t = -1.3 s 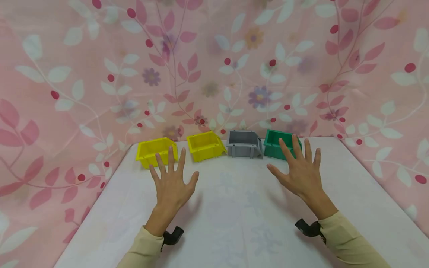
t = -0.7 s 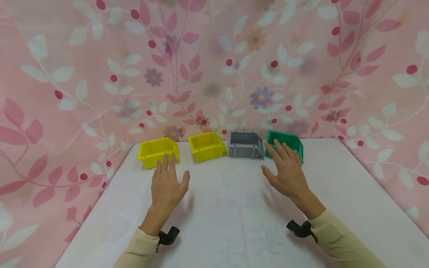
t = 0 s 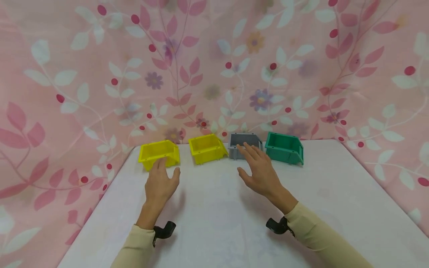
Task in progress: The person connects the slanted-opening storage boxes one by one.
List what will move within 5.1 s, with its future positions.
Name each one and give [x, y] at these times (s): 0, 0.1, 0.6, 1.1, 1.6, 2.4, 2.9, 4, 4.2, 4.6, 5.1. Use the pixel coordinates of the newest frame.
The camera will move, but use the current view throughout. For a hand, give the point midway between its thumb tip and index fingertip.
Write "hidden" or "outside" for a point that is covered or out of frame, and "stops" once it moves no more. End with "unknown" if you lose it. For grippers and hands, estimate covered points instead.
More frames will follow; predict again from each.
yellow slanted-opening storage box: [159, 154] [159, 154] [159, 154] [159, 154] [159, 154] [159, 155] [160, 158] [163, 161] [167, 162] [182, 166] [194, 173]
left hand: [169, 164] [166, 163] [150, 163] [136, 164] [139, 164] [140, 162] [137, 163] [136, 159] [141, 158] [157, 157] [171, 160]
right hand: [237, 158] [232, 159] [217, 163] [203, 169] [200, 174] unknown

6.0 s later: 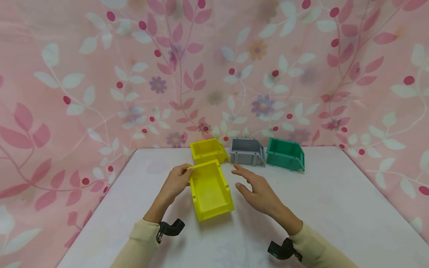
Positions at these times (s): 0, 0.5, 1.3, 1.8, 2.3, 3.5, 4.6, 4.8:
yellow slanted-opening storage box: [210, 191] [217, 198] [222, 207] [222, 207] [222, 207] [220, 208] [217, 210] [217, 210]
left hand: [194, 170] [202, 177] [208, 185] [209, 182] [208, 189] [206, 191] [202, 192] [202, 192]
right hand: [231, 179] [235, 184] [239, 187] [239, 187] [238, 185] [232, 175] [229, 158] [226, 157]

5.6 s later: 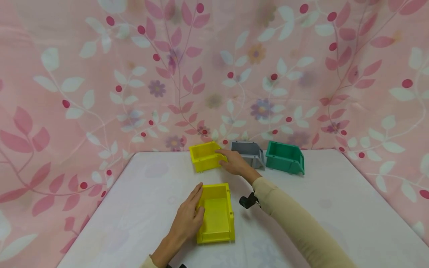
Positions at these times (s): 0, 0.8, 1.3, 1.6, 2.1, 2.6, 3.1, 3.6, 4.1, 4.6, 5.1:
yellow slanted-opening storage box: [207, 156] [208, 157] [206, 161] [206, 162] [206, 163] [206, 165] [208, 168] [209, 168] [209, 167] [211, 160] [214, 157]
right hand: [215, 157] [215, 162] [211, 166] [209, 167] [214, 158] [216, 160] [215, 163] [217, 164] [217, 164] [220, 157] [223, 153]

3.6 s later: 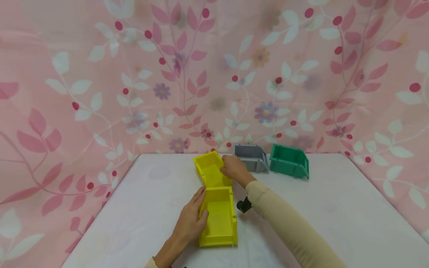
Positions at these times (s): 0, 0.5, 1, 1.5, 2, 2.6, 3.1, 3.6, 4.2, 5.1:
yellow slanted-opening storage box: [212, 170] [213, 170] [215, 162] [218, 159] [222, 159] [230, 159] [237, 162] [242, 165] [249, 170] [255, 185]
right hand: [220, 167] [221, 167] [224, 159] [227, 155] [234, 155] [241, 155] [250, 160] [257, 162] [263, 167] [268, 182]

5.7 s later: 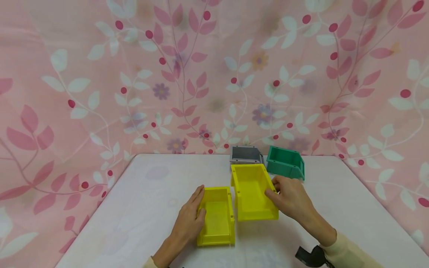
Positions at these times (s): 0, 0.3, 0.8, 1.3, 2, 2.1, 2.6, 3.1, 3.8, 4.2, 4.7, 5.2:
yellow slanted-opening storage box: [254, 192] [254, 197] [254, 200] [253, 203] [253, 205] [253, 205] [254, 205] [253, 205] [254, 207] [254, 206] [253, 208] hidden
right hand: [267, 190] [266, 194] [266, 198] [266, 202] [265, 200] [261, 194] [225, 178] [216, 183] [214, 185] stops

